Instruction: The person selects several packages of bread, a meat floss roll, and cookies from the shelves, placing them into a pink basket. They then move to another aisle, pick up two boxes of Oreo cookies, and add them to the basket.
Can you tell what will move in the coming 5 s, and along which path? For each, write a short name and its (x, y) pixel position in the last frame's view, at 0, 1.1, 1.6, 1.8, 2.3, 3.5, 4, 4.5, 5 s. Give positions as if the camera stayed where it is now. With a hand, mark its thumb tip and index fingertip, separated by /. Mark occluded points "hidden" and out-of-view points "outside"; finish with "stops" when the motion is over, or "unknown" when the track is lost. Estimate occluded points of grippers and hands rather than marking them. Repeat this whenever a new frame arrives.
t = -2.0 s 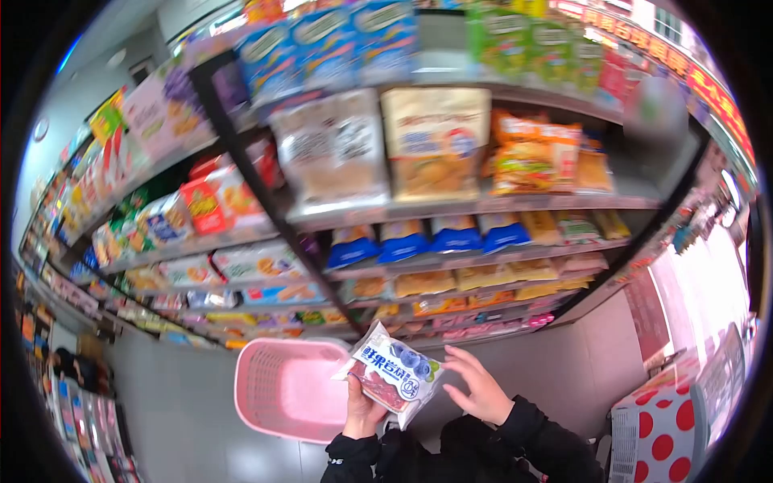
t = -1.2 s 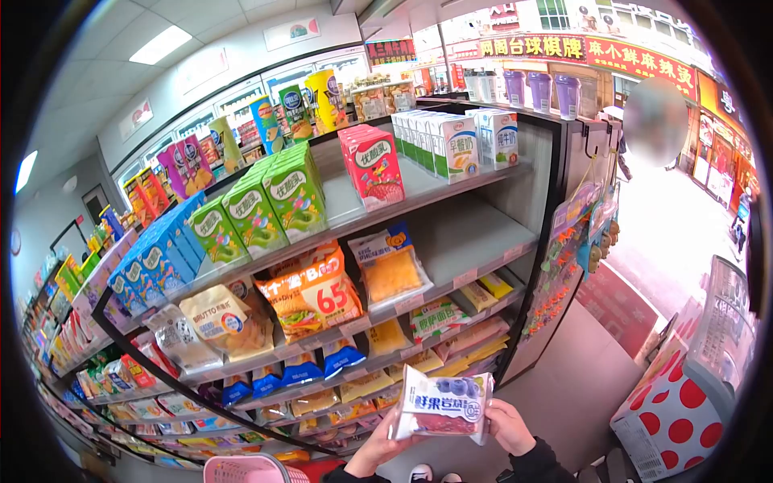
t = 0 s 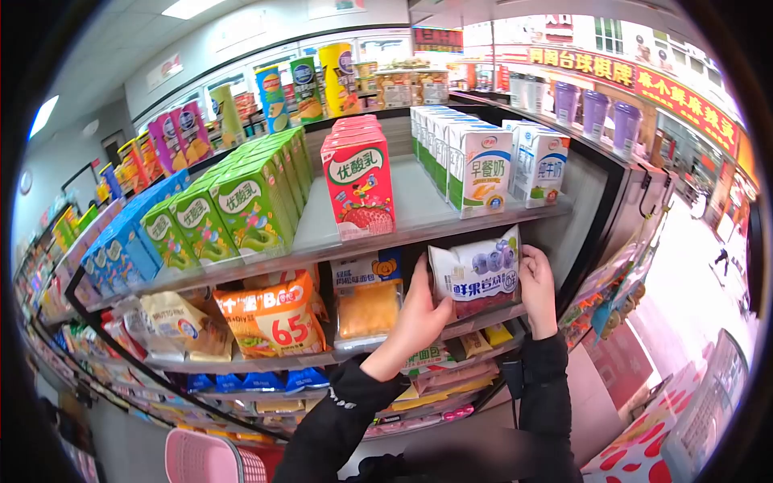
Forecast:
small teal pastry packet: (232, 404) (232, 404) (232, 404) (232, 404) (232, 404) (232, 404) (237, 404) (224, 410) (209, 456)
left hand: (449, 296)/(429, 254) (393, 420)/(399, 406) outside/(238, 478) outside (219, 479)/(222, 474) (209, 450)/(211, 442) (207, 458)/(211, 454) (212, 418)/(224, 419) (205, 465)/(211, 459)
right hand: (520, 264)/(517, 250) (463, 415)/(458, 403) outside/(273, 481) outside outside/(257, 481) (247, 419)/(257, 412) (252, 416)/(261, 411) (244, 417)/(248, 418) (225, 467)/(228, 465)

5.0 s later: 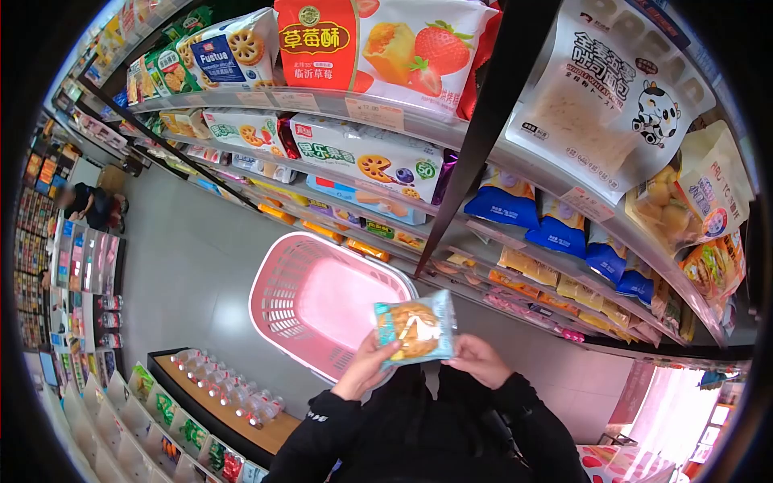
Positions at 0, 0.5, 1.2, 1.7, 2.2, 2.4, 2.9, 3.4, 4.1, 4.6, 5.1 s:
small teal pastry packet: (414, 328) (340, 306) (366, 305) (361, 304) (361, 304) (361, 304) hidden hidden hidden hidden hidden
small teal pastry packet: hidden hidden hidden (478, 246) (453, 333) (385, 325) (359, 306) (368, 303) stops
yellow round bread packet: (529, 266) (529, 266) (529, 266) (529, 266) (529, 266) (529, 266) (529, 266) (529, 266) (529, 266) (514, 321) (485, 366)
left hand: (399, 343)/(399, 323) (334, 310)/(333, 300) (354, 313)/(347, 299) (393, 304)/(399, 296) (422, 316)/(437, 315) (363, 318)/(373, 317) (348, 296)/(354, 299) (357, 291)/(357, 293) (379, 332)/(382, 322) (459, 330)/(471, 330) (454, 342)/(471, 343)
right hand: (453, 358)/(457, 353) (378, 326)/(384, 305) (489, 239)/(488, 243) (509, 255)/(504, 245) (489, 356)/(481, 348) (415, 344)/(411, 345) (363, 324)/(373, 318) (427, 328)/(426, 317) (551, 269)/(559, 265) (557, 346)/(555, 345) (509, 425)/(511, 427)

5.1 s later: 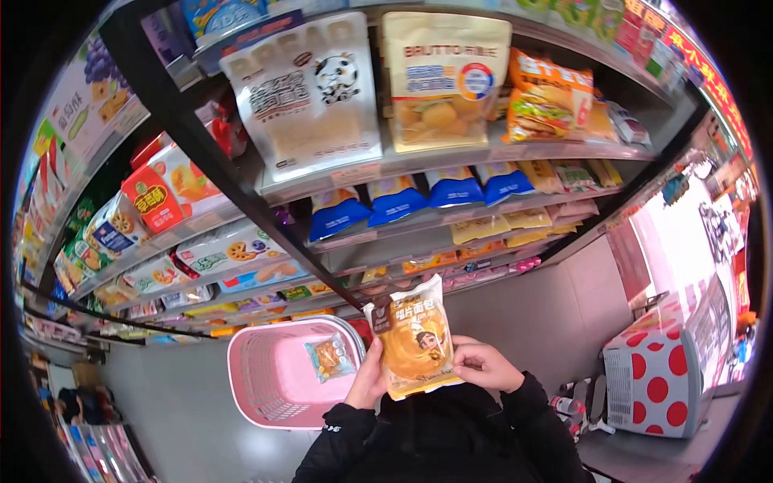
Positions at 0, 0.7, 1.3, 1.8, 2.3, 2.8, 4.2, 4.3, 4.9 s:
yellow round bread packet: (412, 339) (395, 411) (321, 417) (294, 378) (289, 364) (298, 369) stops
yellow round bread packet: (479, 228) (479, 228) (479, 228) (479, 228) (479, 228) (479, 228) (465, 261) (452, 291) (294, 392)
left hand: (377, 338)/(396, 330) (366, 415)/(367, 401) (288, 417)/(302, 410) (267, 384)/(273, 386) (269, 380)/(273, 378) (276, 382)/(274, 379) (414, 270)/(441, 276) (410, 281)/(438, 288) (269, 396)/(280, 396)
right hand: (457, 371)/(461, 372) (437, 434)/(441, 423) (331, 413)/(327, 413) (290, 378)/(293, 375) (283, 372)/(293, 364) (324, 388)/(325, 382) (505, 270)/(504, 271) (495, 304)/(494, 304) (311, 392)/(315, 391)

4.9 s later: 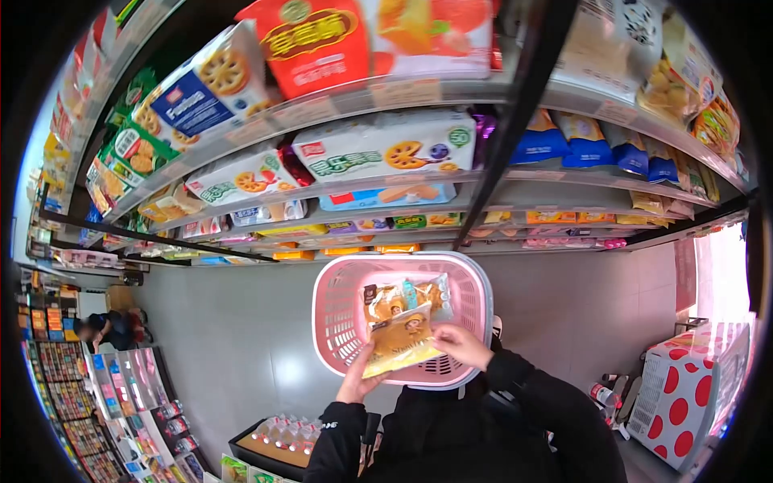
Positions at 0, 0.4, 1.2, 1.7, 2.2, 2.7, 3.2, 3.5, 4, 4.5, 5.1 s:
yellow round bread packet: (401, 341) (383, 306) (382, 304) (382, 304) (382, 304) (382, 304) (382, 304) (382, 304) hidden hidden hidden
yellow round bread packet: (647, 203) (647, 203) (647, 203) (647, 203) (648, 203) (649, 238) (558, 298) (420, 328) (377, 301) stops
left hand: (371, 345)/(382, 344) (351, 330)/(355, 326) (478, 303)/(483, 297) (578, 285)/(579, 281) (587, 266)/(589, 264) (615, 230)/(625, 245) (529, 286)/(540, 286) (386, 323)/(402, 318) (344, 326)/(351, 326) (383, 330)/(386, 326) (599, 331)/(600, 321)
right hand: (434, 344)/(437, 343) (397, 316)/(402, 315) (605, 260)/(602, 255) (656, 214)/(661, 215) (666, 212)/(663, 211) (677, 264)/(676, 265) (606, 334)/(610, 334) (468, 348)/(467, 348) (391, 323)/(395, 322) (434, 361)/(429, 352) (630, 366)/(623, 357)

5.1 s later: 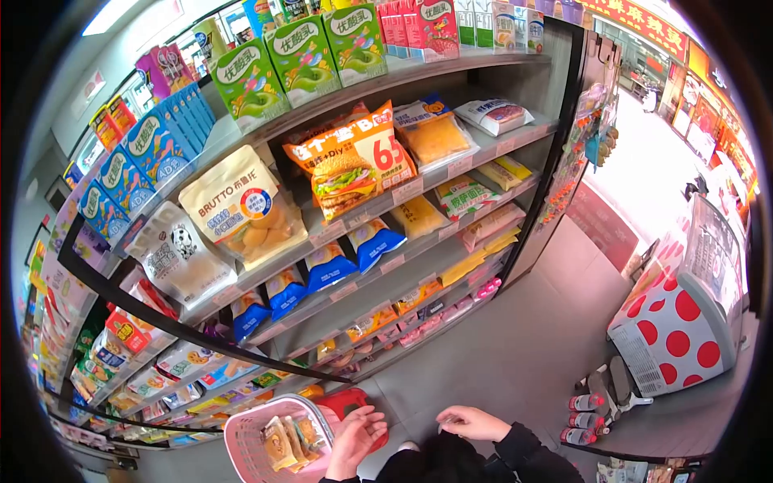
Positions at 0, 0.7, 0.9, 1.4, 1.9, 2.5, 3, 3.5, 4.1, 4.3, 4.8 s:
long pink meat floss roll packet: (492, 225) (492, 225) (492, 225) (492, 228) (477, 232) (414, 309) (354, 406) (380, 450) outside outside (271, 478)
left hand: (361, 418)/(368, 409) (330, 370)/(338, 364) (346, 347)/(353, 341) (445, 263)/(451, 263) (449, 235)/(462, 236) (379, 330)/(386, 327) (313, 428)/(321, 424) (339, 458)/(351, 452) outside outside outside/(256, 477)
right hand: (444, 428)/(438, 421) (433, 344)/(428, 337) (460, 284)/(456, 284) (471, 242)/(474, 247) (470, 253)/(472, 261) (462, 332)/(457, 331) (393, 364)/(383, 374) (421, 432)/(413, 427) outside/(411, 480) outside (294, 471)/(297, 466)

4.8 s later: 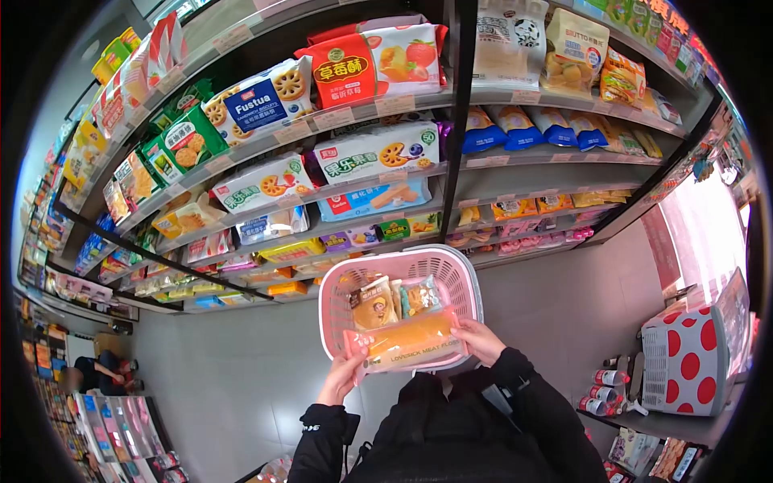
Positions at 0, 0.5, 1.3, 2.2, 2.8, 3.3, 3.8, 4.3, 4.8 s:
long pink meat floss roll packet: (406, 342) (396, 307) (398, 288) stops
left hand: (364, 350)/(367, 344) (364, 308)/(362, 309) (354, 293)/(344, 292) (455, 350)/(456, 340) (588, 320)/(584, 312) (600, 256)/(597, 250) (602, 207)/(600, 204) (626, 209)/(623, 206) (622, 223)/(620, 223)
right hand: (454, 329)/(447, 327) (428, 305)/(427, 305) (422, 304)/(420, 291) (510, 353)/(501, 342) (621, 338)/(613, 333) (633, 282)/(626, 278) (634, 224)/(628, 225) (621, 198)/(618, 199) (611, 197)/(611, 198)

